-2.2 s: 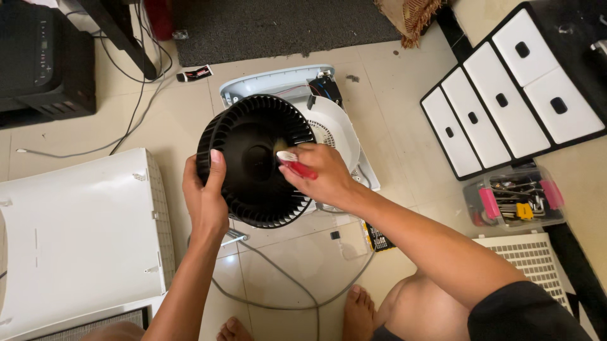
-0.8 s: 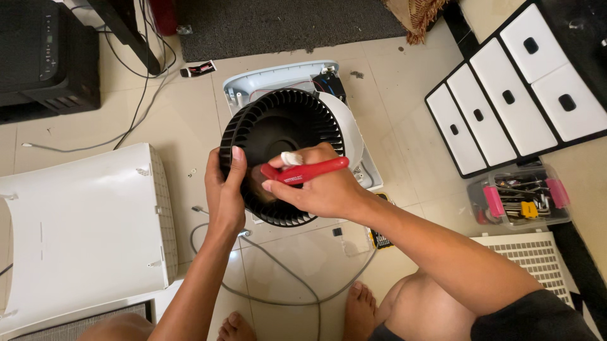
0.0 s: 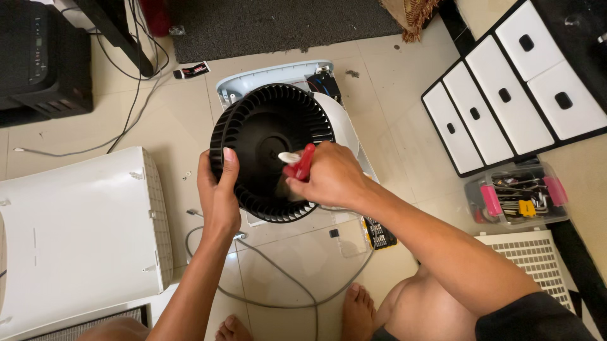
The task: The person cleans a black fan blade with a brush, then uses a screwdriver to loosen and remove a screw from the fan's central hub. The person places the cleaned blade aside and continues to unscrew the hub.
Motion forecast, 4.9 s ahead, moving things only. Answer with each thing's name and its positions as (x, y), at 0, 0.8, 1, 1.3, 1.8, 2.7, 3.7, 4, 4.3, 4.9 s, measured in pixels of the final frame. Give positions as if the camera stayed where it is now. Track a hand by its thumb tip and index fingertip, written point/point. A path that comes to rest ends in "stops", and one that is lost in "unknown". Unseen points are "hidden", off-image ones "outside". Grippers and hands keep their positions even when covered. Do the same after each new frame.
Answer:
black fan blade wheel: (271, 152) (281, 140) (276, 134) (287, 136) (320, 148) (333, 161) (265, 155) (190, 155) (136, 181) (85, 226)
red-handled paintbrush: (299, 169) (284, 195) (307, 178) (310, 155) (287, 172) (340, 151) (335, 117) (284, 161) (215, 184) (118, 215)
white and orange toothbrush: (289, 157) (289, 198) (307, 170) (305, 148) (302, 176) (401, 124) (339, 94) (284, 125) (262, 207) (176, 227)
left hand: (228, 151)/(232, 149) (202, 151)/(231, 142) (192, 150)/(224, 134) (198, 151)/(240, 136) (226, 151)/(258, 144) (253, 168)/(266, 159) (245, 206)/(223, 163) (186, 220)/(168, 170) (116, 243)/(115, 221) (64, 269)/outside
right hand: (290, 181)/(297, 174) (277, 204)/(261, 186) (293, 183)/(288, 172) (304, 150)/(287, 125) (271, 171)/(270, 147) (297, 151)/(296, 126) (308, 122)/(308, 131) (248, 146)/(244, 165) (170, 168)/(174, 188) (75, 229)/(93, 230)

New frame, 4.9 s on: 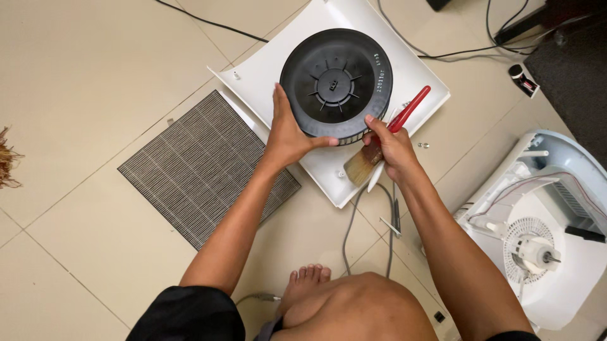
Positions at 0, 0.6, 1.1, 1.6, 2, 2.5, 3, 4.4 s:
black fan blade wheel: (336, 87) (319, 80) (307, 89) stops
red-handled paintbrush: (386, 135) (358, 121) (428, 258) (402, 285) (428, 245) stops
white and orange toothbrush: (377, 175) (349, 159) (375, 206) (398, 248) (414, 278) (415, 324) stops
left hand: (335, 140)/(275, 84) (305, 93)/(270, 64) (396, 157)/(400, 147) (487, 281)/(499, 274) (472, 273)/(480, 274) (482, 284)/(483, 286) outside outside
right hand: (368, 117)/(369, 128) (347, 100)/(345, 116) (412, 243)/(413, 255) (390, 289)/(398, 281) (423, 302)/(421, 290) outside outside outside

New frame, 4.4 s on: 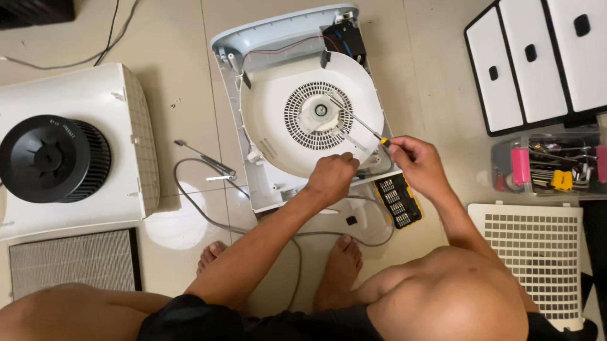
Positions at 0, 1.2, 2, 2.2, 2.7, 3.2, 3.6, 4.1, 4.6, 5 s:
black and yellow screwdriver: (372, 132) (287, 92) (283, 90) (272, 84) (268, 88) (262, 93) (258, 98) (271, 97) (240, 93) (264, 95)
left hand: (343, 175)/(350, 172) (291, 127)/(297, 117) (292, 125)/(300, 121) (294, 124)/(301, 120) (294, 128)/(300, 120) (293, 128)/(300, 121) (290, 131)/(299, 123) (294, 139)/(301, 127) (295, 138)/(300, 134) (293, 135)/(302, 124)
right hand: (389, 150)/(385, 147) (342, 106)/(341, 101) (337, 107)/(339, 102) (320, 101)/(329, 96) (322, 101)/(331, 102) (323, 101)/(325, 98) (312, 107)/(330, 101) (325, 106)/(334, 113) (324, 106)/(328, 107) (319, 104)/(338, 108)

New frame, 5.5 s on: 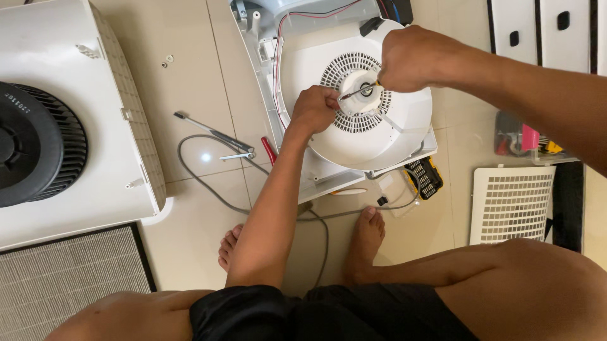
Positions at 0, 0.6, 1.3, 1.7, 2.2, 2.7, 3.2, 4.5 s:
black and yellow screwdriver: (370, 86) (358, 91) (364, 90) (355, 88) (359, 87) (361, 89) (358, 89) (364, 96)
left hand: (328, 112)/(338, 98) (326, 110)/(337, 96) (321, 109)/(335, 94) (318, 110)/(332, 100) (322, 105)/(330, 98) (323, 104)/(330, 96) (322, 104)/(329, 96) (358, 102)/(350, 94)
right hand: (389, 81)/(404, 81) (392, 90)/(396, 89) (380, 92)/(401, 89) (374, 89)/(385, 84) (397, 86)/(395, 83) (384, 78)/(388, 81) (376, 77)/(381, 72) (386, 91)/(374, 74)

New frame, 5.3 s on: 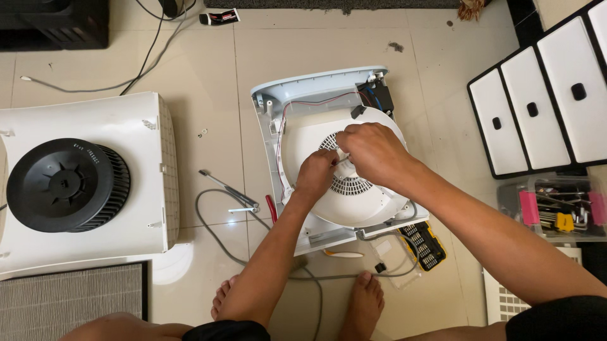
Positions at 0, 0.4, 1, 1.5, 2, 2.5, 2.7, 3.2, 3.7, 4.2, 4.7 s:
black and yellow screwdriver: (343, 158) (338, 157) (342, 155) (347, 150) (341, 155) (346, 155) (351, 153) (352, 156) (331, 124) (226, 142) (243, 152)
left hand: (334, 168)/(335, 163) (332, 163)/(333, 159) (330, 169)/(331, 162) (330, 169)/(328, 161) (330, 168)/(328, 161) (331, 168)/(328, 163) (330, 168)/(327, 164) (331, 170)/(326, 163) (287, 137)/(285, 134) (192, 132)/(193, 123) (203, 119)/(201, 113)
right hand: (357, 156)/(350, 149) (357, 147)/(345, 140) (344, 145)/(356, 135) (353, 146)/(351, 136) (345, 145)/(356, 133) (353, 147)/(360, 140) (359, 150)/(360, 145) (369, 142)/(358, 146) (341, 124)/(336, 119) (238, 147)/(234, 139) (213, 89)/(217, 82)

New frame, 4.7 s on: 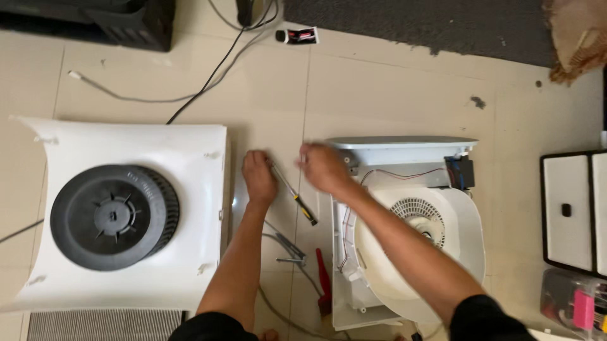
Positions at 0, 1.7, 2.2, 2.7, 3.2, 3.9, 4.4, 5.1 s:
black and yellow screwdriver: (295, 195) (295, 195) (295, 195) (289, 172) (288, 177) (445, 257) (436, 267) (427, 262)
left hand: (267, 164)/(267, 158) (271, 185)/(270, 182) (273, 187)/(274, 181) (262, 169)/(262, 167) (278, 202)/(277, 198) (294, 200)/(289, 195) (391, 260)/(403, 249) (382, 255)/(394, 250)
right hand: (301, 159)/(307, 150) outside (520, 54)/(550, 31) (288, 198)/(291, 177) (290, 196)/(294, 190) (461, 284)/(442, 260) (463, 294)/(448, 279) (452, 284)/(441, 273)

